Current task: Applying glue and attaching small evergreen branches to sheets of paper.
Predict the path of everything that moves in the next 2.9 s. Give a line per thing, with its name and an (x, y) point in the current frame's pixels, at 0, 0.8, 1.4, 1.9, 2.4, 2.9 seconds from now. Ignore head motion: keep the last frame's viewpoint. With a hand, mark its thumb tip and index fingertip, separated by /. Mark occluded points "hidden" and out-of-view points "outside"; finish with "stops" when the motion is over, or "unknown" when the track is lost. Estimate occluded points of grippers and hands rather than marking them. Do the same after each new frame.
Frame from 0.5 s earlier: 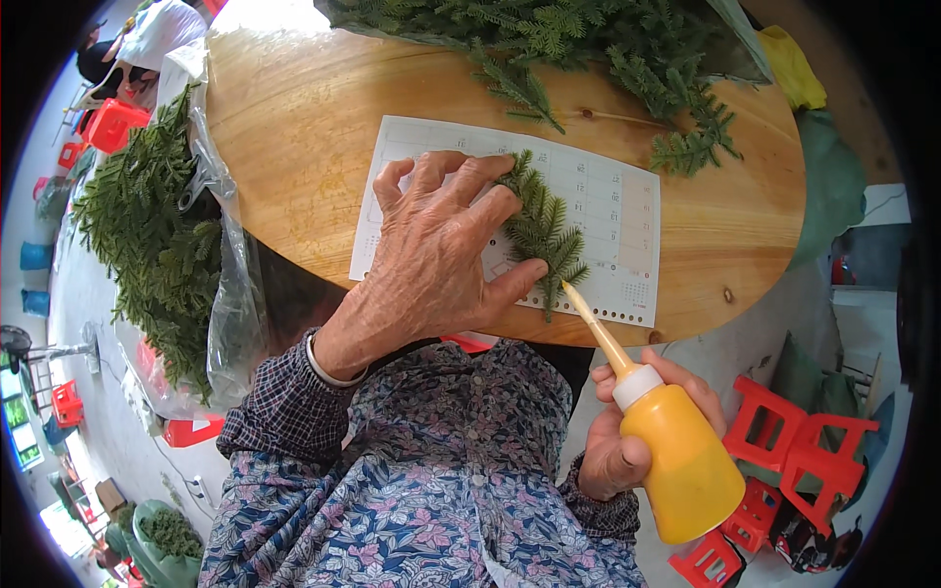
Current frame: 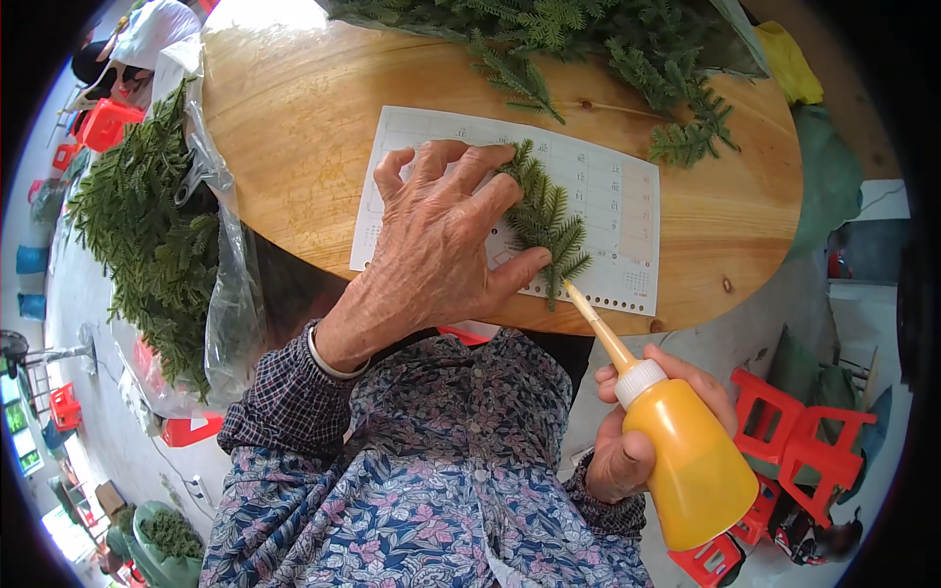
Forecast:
yellow glue squeeze bottle: (685, 453) (671, 479) (655, 494) (657, 517) (639, 498) (638, 505)
right hand: (638, 451)/(676, 354) (617, 470)/(678, 382) (586, 487)/(675, 411) (591, 514)/(682, 435) (563, 496)/(666, 419) (562, 500)/(664, 426)

